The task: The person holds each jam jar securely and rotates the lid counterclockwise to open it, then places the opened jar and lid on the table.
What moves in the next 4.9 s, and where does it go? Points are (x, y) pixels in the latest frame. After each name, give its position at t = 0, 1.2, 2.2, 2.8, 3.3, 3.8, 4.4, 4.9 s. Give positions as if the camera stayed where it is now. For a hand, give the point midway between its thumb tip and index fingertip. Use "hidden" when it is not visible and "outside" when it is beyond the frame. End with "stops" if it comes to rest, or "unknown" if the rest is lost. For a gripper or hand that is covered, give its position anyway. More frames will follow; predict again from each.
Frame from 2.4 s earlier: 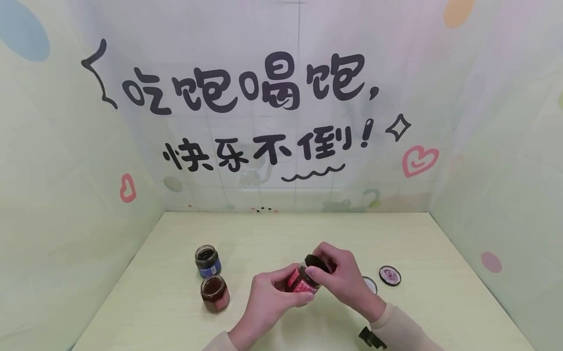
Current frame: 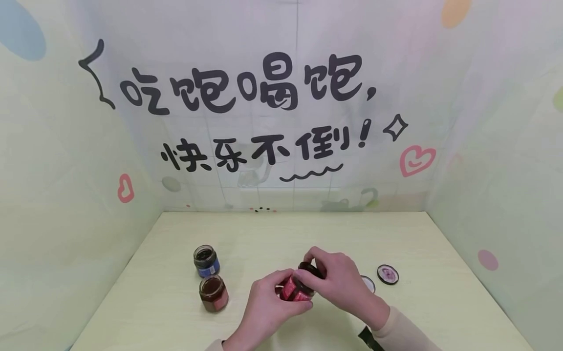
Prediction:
black jar lid with white inside: (311, 271) (310, 275) (310, 271) (310, 273) (311, 274) (312, 276) (311, 280) (307, 282)
right hand: (292, 271) (291, 277) (294, 271) (291, 272) (292, 274) (293, 275) (297, 277) (291, 282)

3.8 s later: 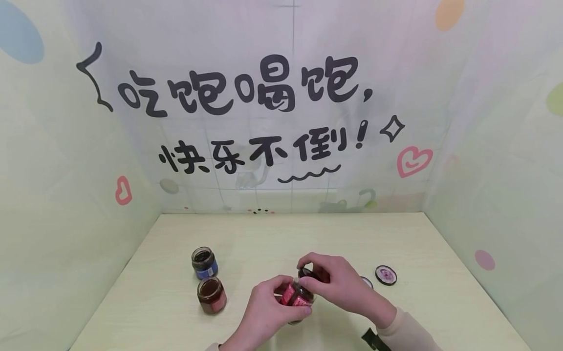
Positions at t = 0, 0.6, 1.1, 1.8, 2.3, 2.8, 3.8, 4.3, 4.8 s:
glass jam jar with red label: (297, 294) (295, 296) (291, 296) (289, 296) (287, 290) (286, 284) (260, 270) (255, 268) (252, 266)
black jar lid with white inside: (310, 277) (309, 281) (305, 283) (303, 281) (304, 279) (308, 272) (329, 271) (339, 267) (348, 262)
left hand: (297, 293) (296, 296) (292, 297) (290, 297) (288, 293) (283, 287) (259, 271) (252, 268) (250, 266)
right hand: (291, 276) (294, 278) (289, 283) (288, 283) (288, 282) (294, 274) (320, 271) (334, 271) (343, 270)

